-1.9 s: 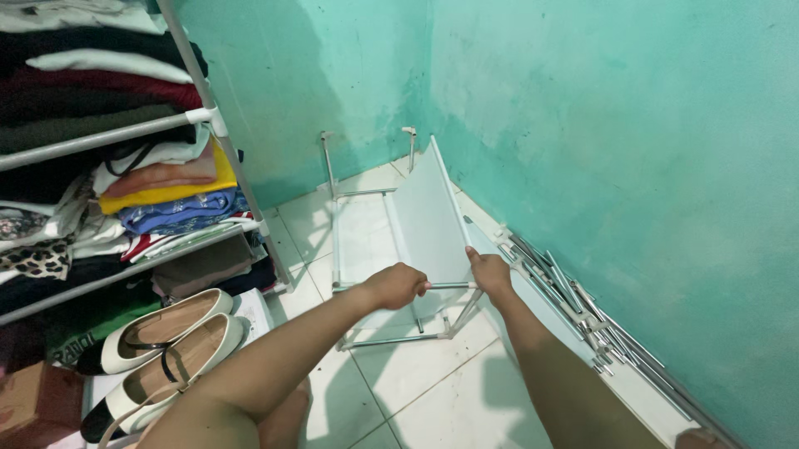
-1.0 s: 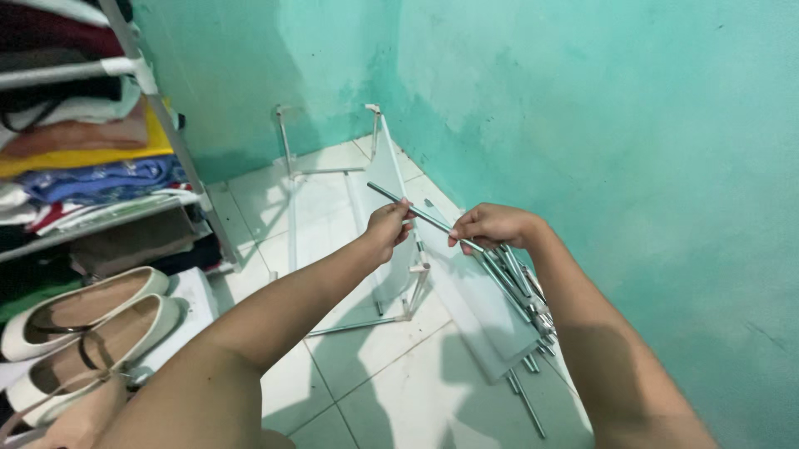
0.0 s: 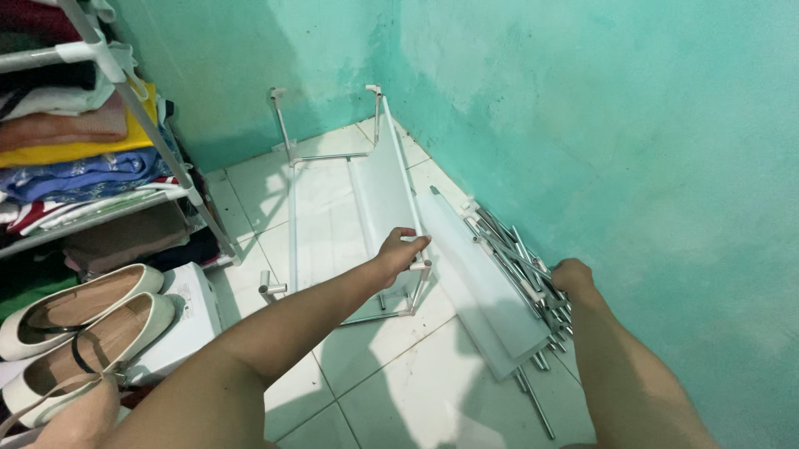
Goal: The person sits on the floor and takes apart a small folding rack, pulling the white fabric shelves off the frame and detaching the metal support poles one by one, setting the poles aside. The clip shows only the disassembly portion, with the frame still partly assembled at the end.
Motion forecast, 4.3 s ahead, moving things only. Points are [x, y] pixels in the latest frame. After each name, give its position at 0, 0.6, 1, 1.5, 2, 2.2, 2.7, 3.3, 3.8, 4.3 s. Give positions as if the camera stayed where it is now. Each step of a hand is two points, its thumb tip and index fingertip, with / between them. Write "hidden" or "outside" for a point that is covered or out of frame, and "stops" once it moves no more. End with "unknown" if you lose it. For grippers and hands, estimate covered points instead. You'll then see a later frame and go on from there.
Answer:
metal rack frame with white fabric base: [343, 231] [342, 233] [344, 236] [335, 241] [336, 245] [356, 255] [359, 264] stops
white fabric shelf with two rods: [385, 197] [385, 201] [394, 202] [383, 206] [379, 196] [406, 207] [455, 225] hidden [432, 108] [337, 126]
left hand: [430, 237]/[414, 234] [435, 255]/[423, 260] [440, 260]/[441, 278] [435, 264]/[437, 280] [444, 303]/[445, 318] [463, 310]/[462, 326] [415, 274]/[427, 296] [418, 221]/[443, 236] [393, 185]/[393, 168] [417, 168]/[423, 156]
right hand: [548, 272]/[549, 268] [538, 263]/[534, 265] [462, 232]/[457, 238] [411, 239]/[417, 247] [418, 235]/[422, 234] [436, 224]/[439, 231] [516, 218]/[514, 223] [638, 205]/[613, 206] [545, 220]/[549, 212] [444, 242]/[449, 216]

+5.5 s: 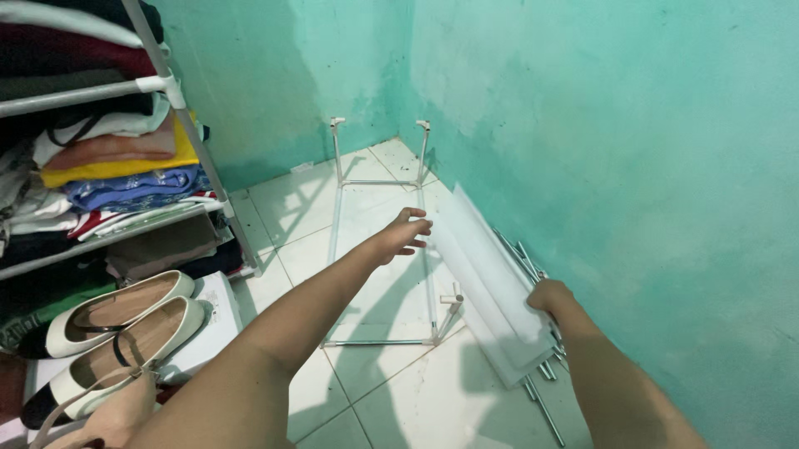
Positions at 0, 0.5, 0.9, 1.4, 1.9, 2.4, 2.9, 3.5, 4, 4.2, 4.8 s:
metal rack frame with white fabric base: [381, 256] [381, 256] [381, 256] [375, 250] [373, 247] [375, 242] [379, 243] [362, 220] [400, 168] [390, 196] [390, 207]
white fabric shelf with two rods: [487, 266] [476, 290] stops
left hand: [431, 223]/[425, 215] [425, 234]/[420, 227] [422, 275]/[421, 260] [433, 349]/[427, 315] [429, 324]/[416, 311] [430, 308]/[429, 308] [443, 315]/[435, 303] [440, 208]/[432, 211] [417, 186]/[411, 178] [403, 233]/[394, 241] [413, 287]/[422, 291]
right hand: [527, 302]/[536, 302] [492, 289]/[498, 297] [440, 262]/[470, 287] [418, 290]/[452, 295] [418, 263]/[414, 254] [436, 232]/[434, 223] [439, 238]/[433, 226] [472, 167]/[476, 143] [453, 180]/[446, 189] [453, 198]/[449, 202] [394, 238]/[406, 255]

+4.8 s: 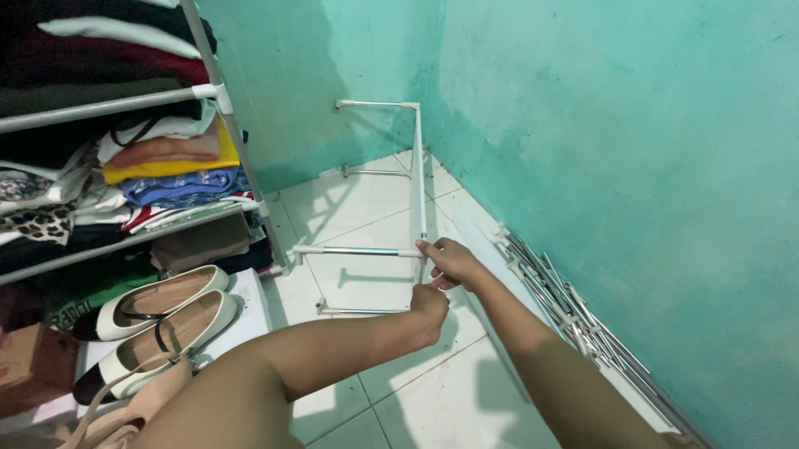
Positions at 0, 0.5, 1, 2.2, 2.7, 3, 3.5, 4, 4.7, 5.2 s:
metal rack frame with white fabric base: [416, 212] [411, 210] [418, 181] [417, 197] [417, 206] [420, 197] [418, 215] [424, 224] [437, 118] [439, 111]
left hand: [436, 291]/[444, 295] [432, 284]/[425, 287] [409, 267]/[396, 267] [418, 274]/[402, 277] [421, 274]/[406, 277] [422, 271]/[406, 272] [428, 281]/[414, 285] [432, 284]/[417, 286] [420, 159]/[410, 136] [400, 157]/[403, 133]
right hand: [420, 241]/[430, 259] [419, 240]/[418, 250] [430, 236]/[430, 257] [438, 240]/[433, 262] [440, 240]/[435, 265] [444, 237]/[437, 263] [449, 243]/[441, 270] [454, 247]/[443, 275] [409, 220]/[405, 237] [407, 205]/[407, 209]

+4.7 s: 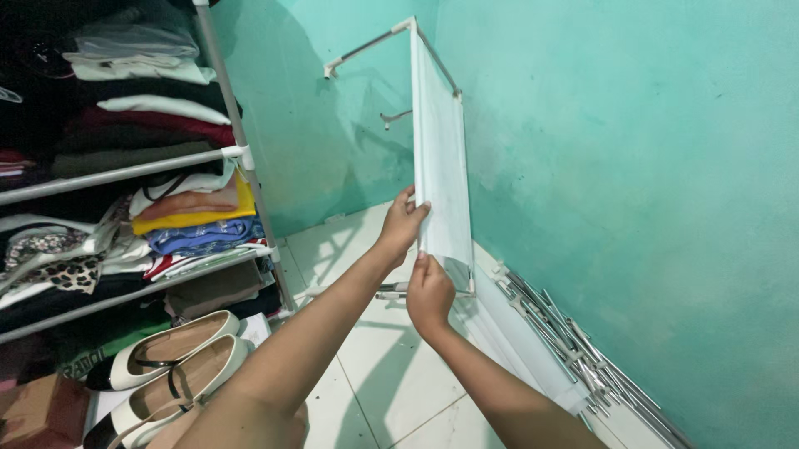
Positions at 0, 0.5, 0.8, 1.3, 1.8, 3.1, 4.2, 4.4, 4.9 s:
metal rack frame with white fabric base: [441, 168] [441, 163] [443, 157] [451, 175] [462, 193] [439, 238] [409, 298] stops
left hand: [428, 203]/[419, 184] [411, 202]/[413, 182] [418, 198]/[420, 179] [420, 226]/[422, 204] [407, 223]/[394, 226] [389, 255]/[398, 254] [364, 280]/[369, 257] [376, 285]/[384, 264] [443, 283]/[440, 269]
right hand: [421, 254]/[417, 270] [420, 242]/[419, 245] [439, 232]/[431, 223] [489, 204]/[491, 189] [595, 149]/[589, 134] [628, 153]/[640, 154] [424, 296]/[432, 302] [400, 332]/[410, 338] [457, 280]/[452, 281]

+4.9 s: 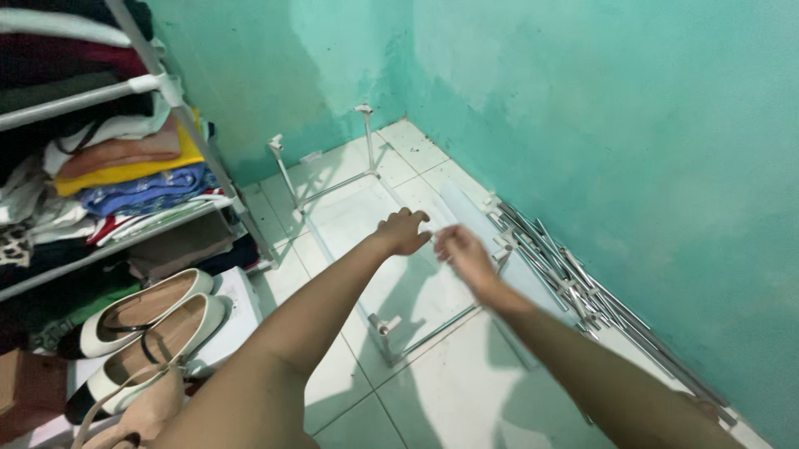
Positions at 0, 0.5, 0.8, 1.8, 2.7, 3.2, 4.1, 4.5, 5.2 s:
metal rack frame with white fabric base: [390, 256] [390, 256] [390, 256] [390, 256] [390, 256] [390, 256] [394, 257] [399, 248] [430, 265]
left hand: [429, 237]/[425, 219] [474, 194]/[495, 228] [459, 196]/[483, 230] [372, 185]/[412, 207] [415, 164]/[461, 189] [473, 183]/[508, 220] [438, 229]/[436, 241] [386, 237]/[391, 228] [526, 228]/[532, 211]
right hand: [445, 234]/[438, 236] [672, 270]/[611, 271] [684, 284]/[619, 282] [525, 179]/[469, 185] [652, 212]/[580, 204] [696, 317]/[630, 314] [504, 240]/[504, 242] [483, 211]/[488, 219] [450, 160]/[467, 182]

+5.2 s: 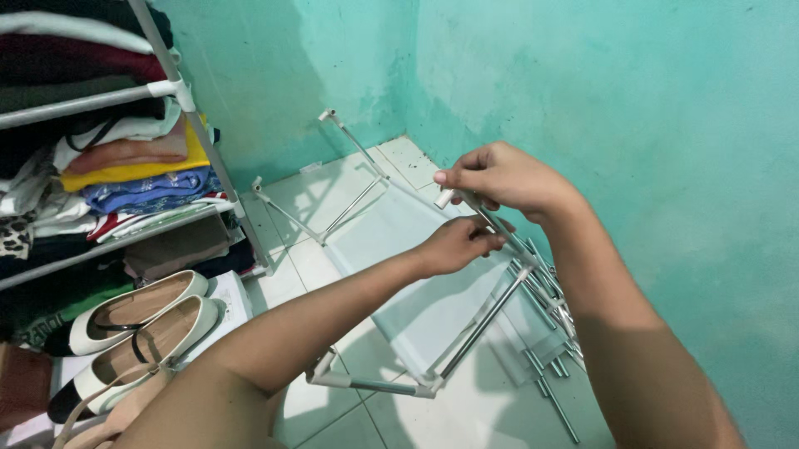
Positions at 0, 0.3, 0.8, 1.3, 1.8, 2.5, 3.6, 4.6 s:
metal rack frame with white fabric base: [418, 274] [425, 256] [448, 229] [426, 230] [389, 220] [399, 229] [425, 200] [396, 229]
left hand: [504, 241]/[510, 226] [493, 183]/[503, 181] [442, 104]/[467, 109] [413, 107]/[442, 114] [329, 114]/[365, 123] [295, 98]/[340, 105] [397, 211]/[382, 275] [381, 231]/[378, 244]
right hand: [437, 178]/[452, 197] [513, 136]/[505, 141] [548, 149]/[541, 136] [532, 136]/[528, 140] [484, 255]/[482, 260] [445, 195]/[447, 162] [431, 177]/[435, 145] [413, 234]/[391, 218]

